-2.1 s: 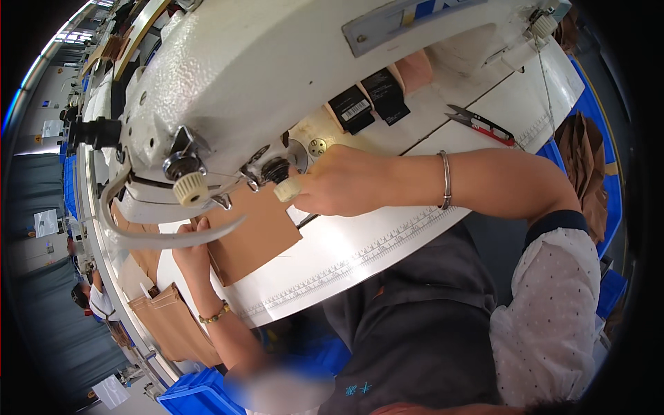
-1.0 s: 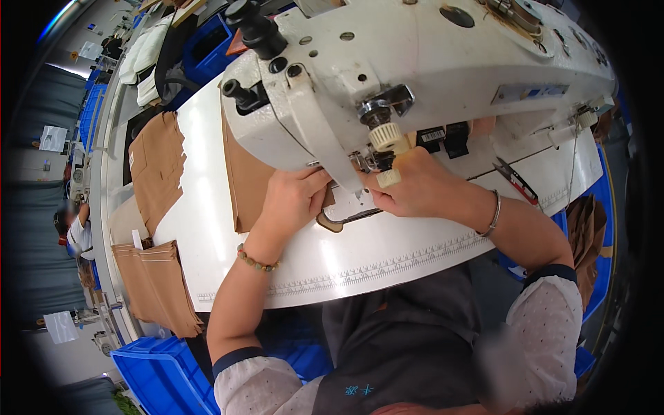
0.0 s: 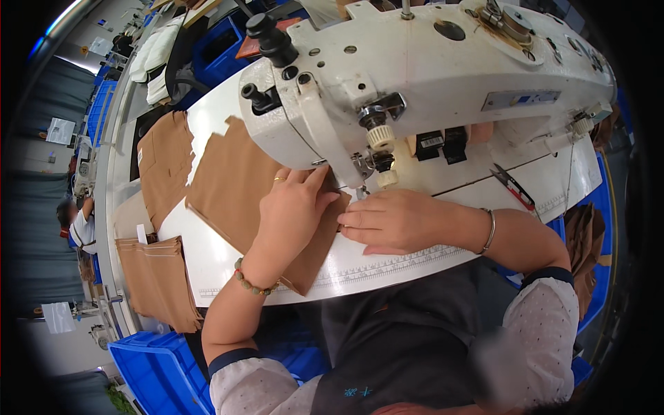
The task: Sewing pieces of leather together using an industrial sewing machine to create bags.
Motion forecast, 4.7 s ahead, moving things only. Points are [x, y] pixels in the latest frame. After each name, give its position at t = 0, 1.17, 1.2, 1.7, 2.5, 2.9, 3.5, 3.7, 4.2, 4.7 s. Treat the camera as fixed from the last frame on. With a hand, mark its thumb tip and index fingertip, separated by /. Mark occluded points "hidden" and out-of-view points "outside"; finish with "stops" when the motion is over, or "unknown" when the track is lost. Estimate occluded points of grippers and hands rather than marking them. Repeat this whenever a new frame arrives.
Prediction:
brown sewn fabric bag: [254, 202] [281, 226] [280, 226] [284, 223] [285, 226] [288, 228] [292, 226] [291, 222] [281, 198] [261, 182]
left hand: [330, 192]/[325, 169] [348, 172]/[330, 174] [348, 172]/[330, 173] [339, 167]/[336, 159] [363, 266]/[361, 256] [356, 280]/[358, 278] [366, 281]/[370, 274] [365, 271]/[369, 265] [355, 231]/[356, 225] [345, 197]/[347, 191]
right hand: [369, 245]/[357, 228] [374, 226]/[373, 220] [374, 226]/[373, 220] [376, 212]/[378, 210] [383, 280]/[375, 273] [391, 277]/[380, 272] [397, 280]/[393, 274] [396, 270]/[395, 264] [382, 230]/[389, 228] [374, 196]/[375, 192]

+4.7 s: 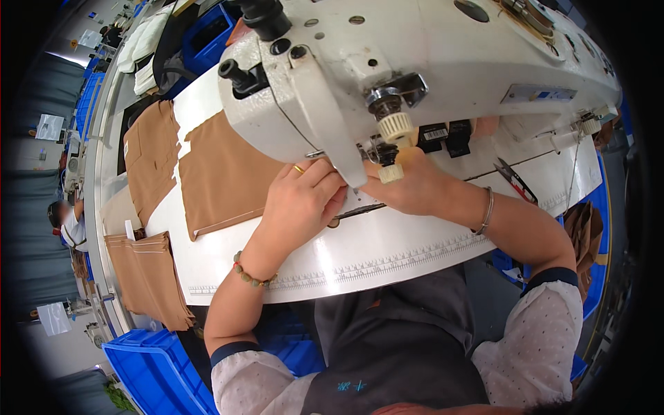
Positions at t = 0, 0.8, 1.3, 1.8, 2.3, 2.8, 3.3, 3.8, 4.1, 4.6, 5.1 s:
brown sewn fabric bag: [249, 174] [249, 172] [244, 172] [235, 174] [227, 178] [261, 302] [321, 273] [332, 301] [326, 312] [294, 324] [273, 222]
left hand: [340, 190]/[341, 184] [341, 203]/[348, 189] [333, 194]/[344, 179] [320, 172]/[329, 165] [283, 187]/[271, 186] [189, 281]/[180, 274] [287, 254]/[270, 226] [314, 267]/[300, 262] [299, 270]/[296, 264] [255, 266]/[259, 265] [322, 171]/[318, 164]
right hand: [371, 189]/[372, 184] [380, 194]/[379, 189] [380, 185]/[381, 180] [376, 180]/[375, 177] [369, 196]/[366, 183] [283, 274]/[263, 204] [393, 289]/[372, 274] [353, 270]/[350, 234] [361, 276]/[347, 240] [336, 318]/[320, 306] [356, 244]/[357, 237]

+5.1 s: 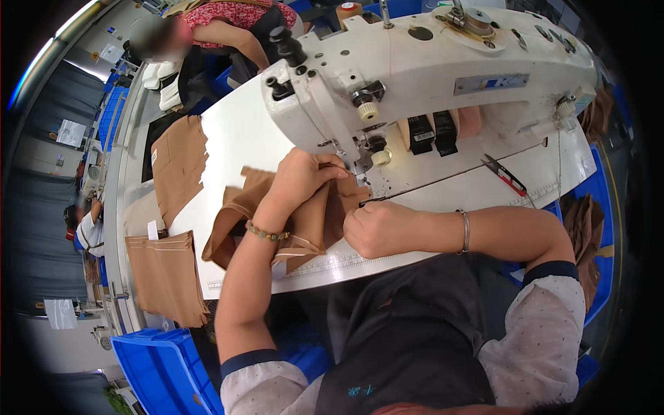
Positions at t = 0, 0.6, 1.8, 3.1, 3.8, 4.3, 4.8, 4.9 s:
brown sewn fabric bag: [290, 218] [295, 206] [285, 195] [236, 175] [266, 214] [290, 234] [294, 238] [296, 238]
left hand: [333, 175]/[330, 170] [345, 167]/[329, 160] [327, 148]/[323, 136] [187, 167]/[183, 178] [311, 205]/[307, 206] [254, 214]/[265, 225] [274, 216]/[273, 216] [274, 216]/[275, 214]
right hand: [362, 237]/[364, 230] [370, 225]/[363, 213] [367, 200]/[374, 199] [374, 188]/[363, 177] [374, 191]/[368, 182] [328, 230]/[335, 222] [337, 223]/[343, 218] [341, 221]/[341, 214]

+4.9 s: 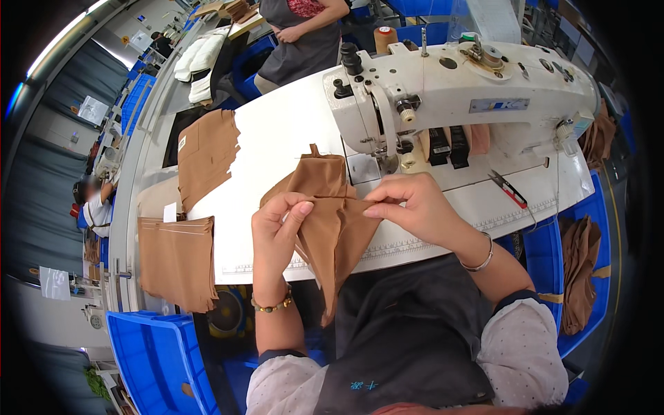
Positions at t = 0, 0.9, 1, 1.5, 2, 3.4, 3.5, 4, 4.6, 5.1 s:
brown sewn fabric bag: [326, 223] [255, 240] [299, 215] [328, 207] [335, 200] [321, 195] [317, 195] [313, 196] [300, 177] [297, 174]
left hand: [307, 203]/[307, 202] [244, 197]/[245, 195] [323, 174]/[321, 171] [364, 174]/[357, 166] [366, 173]/[356, 163] [359, 220]/[366, 205] [367, 211]/[374, 193] [363, 200]/[375, 178] [355, 172]/[356, 173] [360, 171]/[360, 170]
right hand: [369, 210]/[369, 206] [323, 262]/[319, 248] [360, 241]/[356, 229] [391, 228]/[386, 217] [395, 225]/[398, 217] [392, 218]/[387, 208] [393, 221]/[389, 210] [394, 217]/[393, 205] [389, 198]/[394, 195] [394, 198]/[394, 192]

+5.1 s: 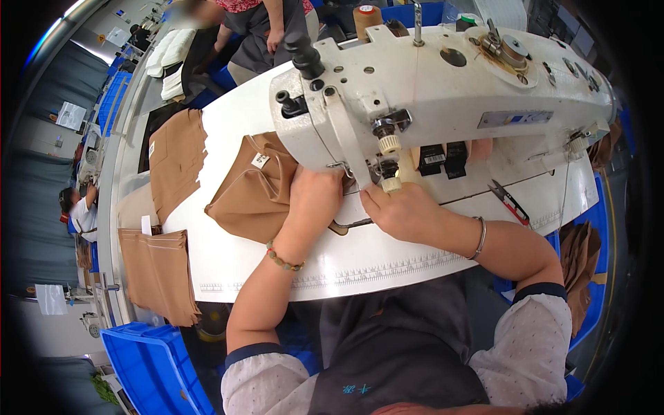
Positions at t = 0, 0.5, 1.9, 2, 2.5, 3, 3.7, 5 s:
brown sewn fabric bag: [265, 189] [264, 219] [340, 237] [353, 229] hidden [588, 290] [572, 330] [572, 330]
brown panel with white brand label: [177, 158] [177, 158] [177, 158] [177, 158] [177, 158] [177, 158] [177, 158] [278, 246]
left hand: [339, 177]/[339, 176] [325, 205]/[330, 183] [254, 236]/[244, 226] [255, 234]/[243, 223] [248, 231]/[240, 227] [217, 218]/[210, 213] [183, 173]/[182, 175] [228, 213]/[218, 212]
right hand: [377, 209]/[377, 202] [367, 213]/[364, 203] [388, 275]/[396, 244] [343, 309]/[333, 274] [605, 299]/[615, 276] [555, 266]/[564, 255] [576, 257]/[582, 245] [353, 291]/[341, 265]

